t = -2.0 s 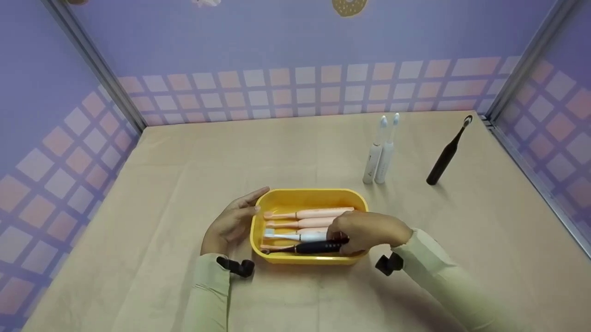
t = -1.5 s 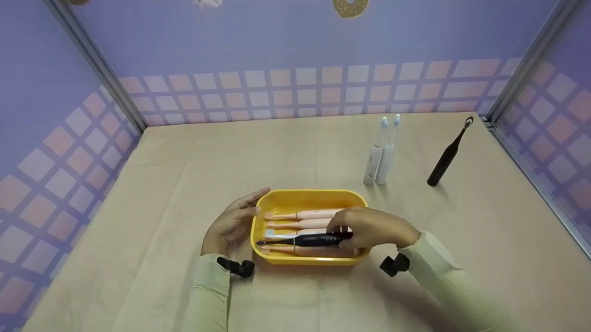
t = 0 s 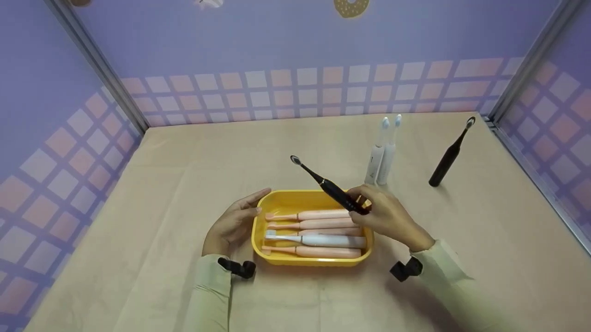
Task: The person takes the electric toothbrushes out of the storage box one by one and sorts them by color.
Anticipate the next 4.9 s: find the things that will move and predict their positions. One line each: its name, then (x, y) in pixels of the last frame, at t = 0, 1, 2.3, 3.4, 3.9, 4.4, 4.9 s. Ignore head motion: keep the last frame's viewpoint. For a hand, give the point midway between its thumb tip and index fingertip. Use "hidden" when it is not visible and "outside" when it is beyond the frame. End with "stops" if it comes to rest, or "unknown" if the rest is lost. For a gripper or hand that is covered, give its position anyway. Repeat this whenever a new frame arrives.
black electric toothbrush: (333, 190) (381, 160) (435, 161) (453, 166) (457, 165) stops
right hand: (345, 202) (380, 177) (423, 170) (438, 172) (443, 173) stops

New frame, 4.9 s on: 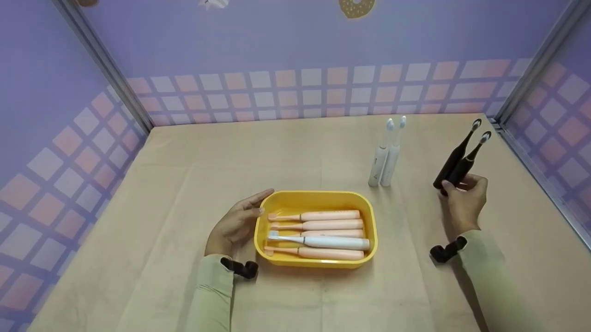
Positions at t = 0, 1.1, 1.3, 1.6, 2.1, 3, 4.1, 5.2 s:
right hand: (449, 175) (449, 173) (450, 173) (449, 172) (457, 165) (449, 160) (382, 164) (339, 182)

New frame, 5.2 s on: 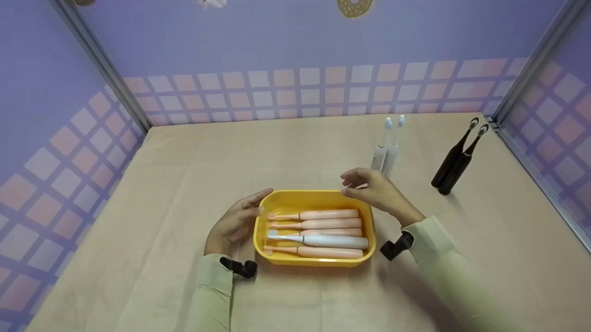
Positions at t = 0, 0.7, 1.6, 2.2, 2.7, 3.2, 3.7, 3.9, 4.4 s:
right hand: (338, 182) (327, 195) (321, 204) (324, 213) (330, 213) stops

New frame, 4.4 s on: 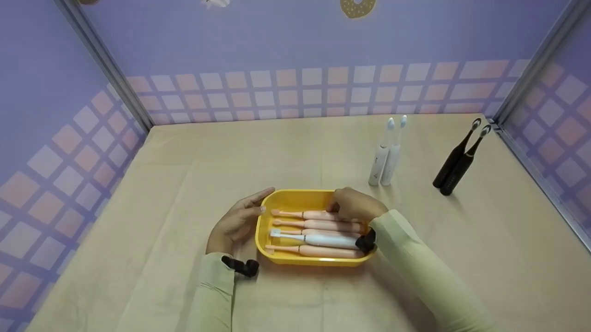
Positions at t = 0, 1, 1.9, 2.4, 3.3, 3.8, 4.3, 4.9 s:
pink electric toothbrush: (319, 215) (319, 215) (320, 215) (320, 211) (323, 194) (337, 181) (353, 170) (370, 166)
right hand: (332, 213) (332, 211) (334, 212) (334, 209) (335, 198) (341, 187) (354, 179) (367, 178)

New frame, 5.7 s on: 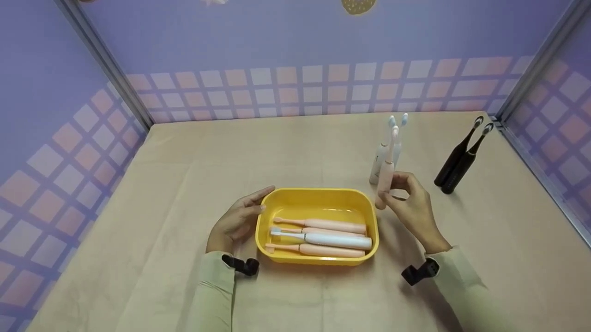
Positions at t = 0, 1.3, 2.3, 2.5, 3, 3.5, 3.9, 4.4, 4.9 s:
pink electric toothbrush: (387, 172) (384, 183) stops
right hand: (381, 183) (378, 191) (380, 192) (380, 191) (380, 192) (384, 185) (390, 179) (397, 177) (388, 180)

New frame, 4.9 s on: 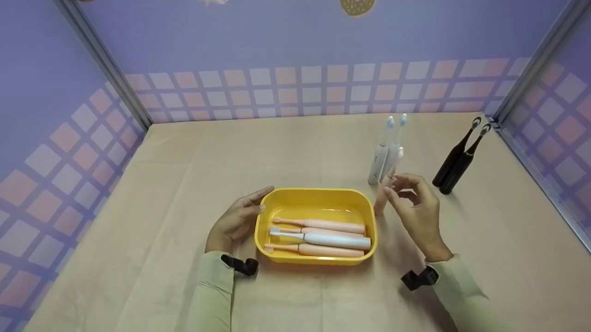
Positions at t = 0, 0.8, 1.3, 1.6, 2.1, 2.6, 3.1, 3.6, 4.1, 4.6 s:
right hand: (386, 180) (353, 189) (340, 192) (334, 196) (327, 204) (322, 206) (322, 211) (323, 216) stops

